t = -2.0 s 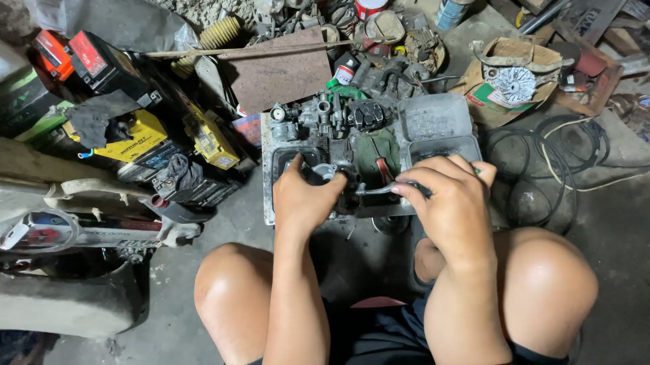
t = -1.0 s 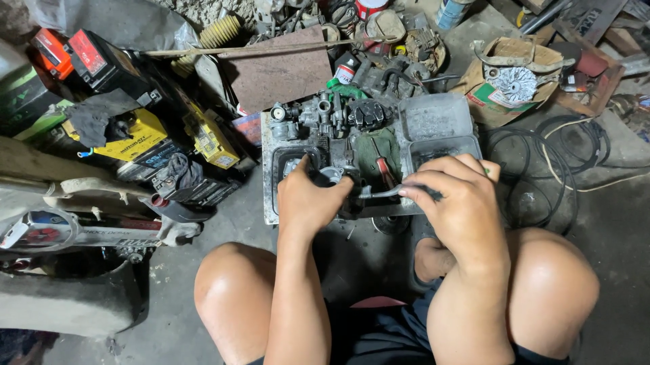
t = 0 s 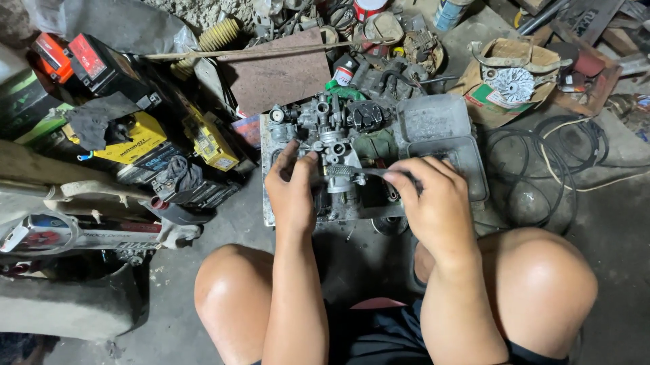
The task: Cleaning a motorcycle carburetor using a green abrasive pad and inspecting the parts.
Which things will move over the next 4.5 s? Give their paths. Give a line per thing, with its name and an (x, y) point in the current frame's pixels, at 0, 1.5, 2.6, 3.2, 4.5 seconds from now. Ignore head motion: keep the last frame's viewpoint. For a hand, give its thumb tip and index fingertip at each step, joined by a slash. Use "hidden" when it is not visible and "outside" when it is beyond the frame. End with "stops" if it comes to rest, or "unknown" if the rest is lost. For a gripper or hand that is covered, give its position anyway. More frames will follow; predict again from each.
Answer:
silver metal carburetor: (334, 162) (336, 164) (337, 164) (340, 166) (322, 154)
toothbrush: (374, 171) (385, 185) (399, 168) (388, 173) (391, 175)
left hand: (311, 154)/(294, 144) (316, 161)/(289, 137) (322, 158)/(290, 140) (318, 163)/(300, 139) (301, 152)/(276, 140)
right hand: (386, 174)/(387, 171) (398, 185)/(398, 179) (412, 173)/(415, 171) (404, 169)/(405, 165) (412, 177)/(412, 172)

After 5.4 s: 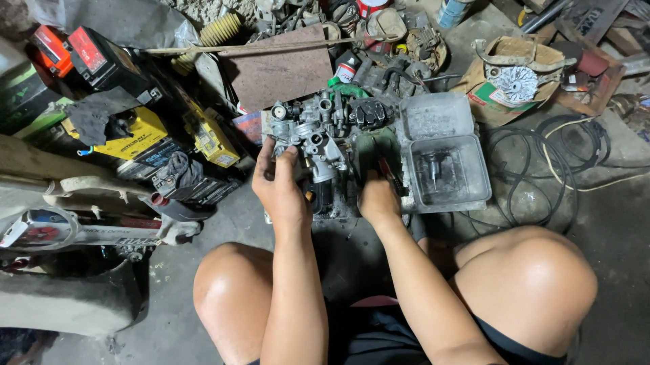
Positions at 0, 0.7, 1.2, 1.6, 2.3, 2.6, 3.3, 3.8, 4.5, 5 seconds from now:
silver metal carburetor: (318, 149) (322, 150) (324, 149) (327, 150) (327, 153) (329, 152) stops
left hand: (295, 147)/(272, 138) (299, 146)/(277, 139) (302, 146)/(280, 138) (303, 146)/(282, 139) (304, 149)/(283, 141) (307, 148)/(284, 140) stops
right hand: (371, 195)/(370, 191) (379, 185)/(379, 175) (385, 181)/(381, 176) (380, 178)/(375, 170) (379, 184)/(373, 174) (384, 181)/(378, 175) (378, 183)/(376, 175) (421, 168)/(422, 162) (391, 174)/(396, 160) (397, 178)/(398, 174)

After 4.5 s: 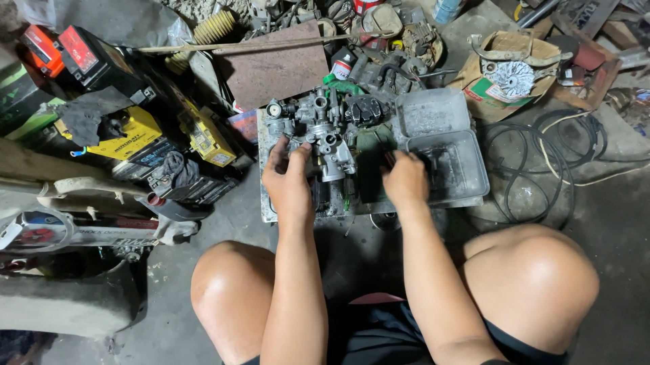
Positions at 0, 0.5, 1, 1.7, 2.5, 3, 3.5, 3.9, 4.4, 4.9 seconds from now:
silver metal carburetor: (329, 149) (329, 150) (328, 151) (325, 152) (328, 152) (328, 151) (330, 153) (330, 153) (341, 170) (365, 230)
green abrasive cloth pad: (372, 150) (372, 150) (372, 150) (372, 150) (372, 150) (372, 150) (381, 148) (390, 146) (400, 132) (376, 163)
red-handled screwdriver: (390, 160) hidden hidden (327, 197) (333, 205) stops
left hand: (305, 144)/(284, 139) (306, 145)/(285, 140) (306, 145)/(284, 140) (302, 148)/(280, 142) (306, 147)/(284, 141) (306, 146)/(284, 141) (307, 146)/(285, 141) (306, 148)/(284, 142) (320, 158)/(294, 135) (367, 223)/(369, 179)
right hand: (388, 171)/(393, 157) (394, 175)/(396, 172) (370, 177)/(379, 171) (343, 181)/(353, 174) (368, 172)/(385, 168) (373, 173)/(385, 168) (398, 140)/(405, 134) (406, 139)/(411, 128) (426, 141)/(432, 132) (382, 165)/(387, 155)

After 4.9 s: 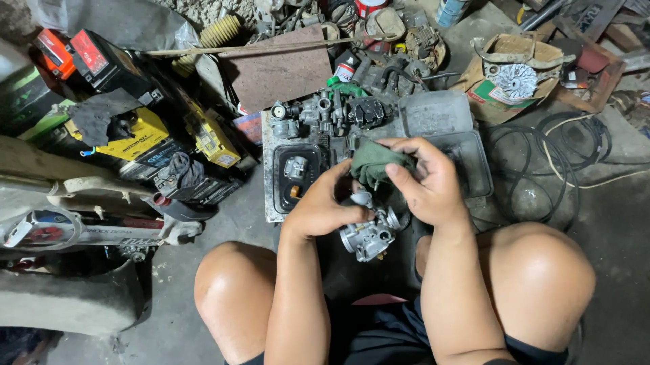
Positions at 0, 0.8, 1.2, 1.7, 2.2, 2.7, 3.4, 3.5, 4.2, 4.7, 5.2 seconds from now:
silver metal carburetor: (367, 229) (335, 176) (331, 173) (333, 172) (335, 173) (337, 171) (339, 172) (339, 172) (347, 188) (364, 221) (364, 209)
green abrasive cloth pad: (378, 162) (299, 126) (294, 128) (296, 127) (298, 128) (300, 127) (302, 128) (302, 129) (330, 137) (366, 156) (372, 150)
left hand: (369, 221)/(371, 178) (308, 174)/(296, 141) (307, 170)/(290, 137) (309, 169)/(294, 141) (309, 171)/(295, 145) (308, 169)/(296, 144) (312, 167)/(300, 143) (314, 166)/(301, 142) (329, 176)/(328, 141) (355, 209)/(355, 159) (358, 196)/(332, 131)
right hand: (383, 165)/(388, 154) (366, 193)/(370, 186) (365, 199)/(372, 194) (389, 179)/(397, 181) (388, 188)/(390, 194) (382, 205)/(385, 204) (393, 174)/(396, 176) (399, 172)/(399, 174) (374, 148)/(366, 145) (377, 162)/(372, 155) (387, 142)/(389, 147)

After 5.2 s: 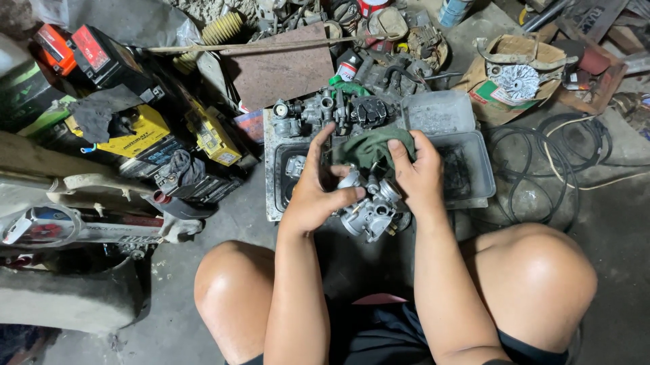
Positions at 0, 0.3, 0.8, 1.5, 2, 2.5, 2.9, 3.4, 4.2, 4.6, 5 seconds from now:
silver metal carburetor: (368, 208) (368, 211) (369, 218) (353, 176) (363, 158) (377, 159) (381, 160) (376, 150) (389, 172) stops
green abrasive cloth pad: (376, 148) (392, 148) (407, 144) (397, 148) (415, 159) (430, 157) (422, 156) (423, 159) (429, 169) (376, 165) (362, 154)
left hand: (362, 194)/(336, 129) (362, 200)/(346, 135) (367, 210)/(360, 152) (363, 186)/(347, 157) (371, 167)/(353, 155) (386, 165)/(363, 157) (394, 169)/(372, 153) (380, 161)/(359, 148) (410, 184)/(404, 180) (380, 172)/(375, 156) (358, 163)/(346, 143)
right hand: (391, 140)/(393, 146) (425, 131)/(414, 148) (428, 133)/(440, 120) (430, 138)/(432, 112) (441, 147)/(439, 115) (458, 145)/(450, 129) (455, 144)/(449, 128) (455, 145)/(455, 121) (440, 154)/(453, 146) (414, 161)/(402, 145) (420, 168)/(398, 167)

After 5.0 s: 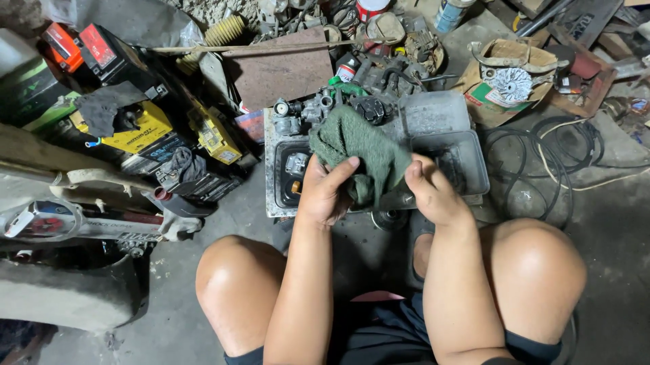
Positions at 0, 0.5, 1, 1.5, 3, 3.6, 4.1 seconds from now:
green abrasive cloth pad: (361, 152) (363, 157) (376, 160) (375, 160) (368, 148) (366, 165) (363, 146)
left hand: (356, 160)/(345, 141) (333, 168)/(321, 145) (316, 158)/(317, 144) (310, 157)/(309, 144) (305, 148)/(298, 132) (332, 154)/(328, 146) (363, 168)/(351, 146)
right hand: (416, 166)/(395, 166) (401, 147)/(403, 145) (422, 135)/(427, 130) (416, 140)/(424, 131) (425, 136)/(427, 119) (398, 145)/(397, 135) (376, 158)/(364, 137)

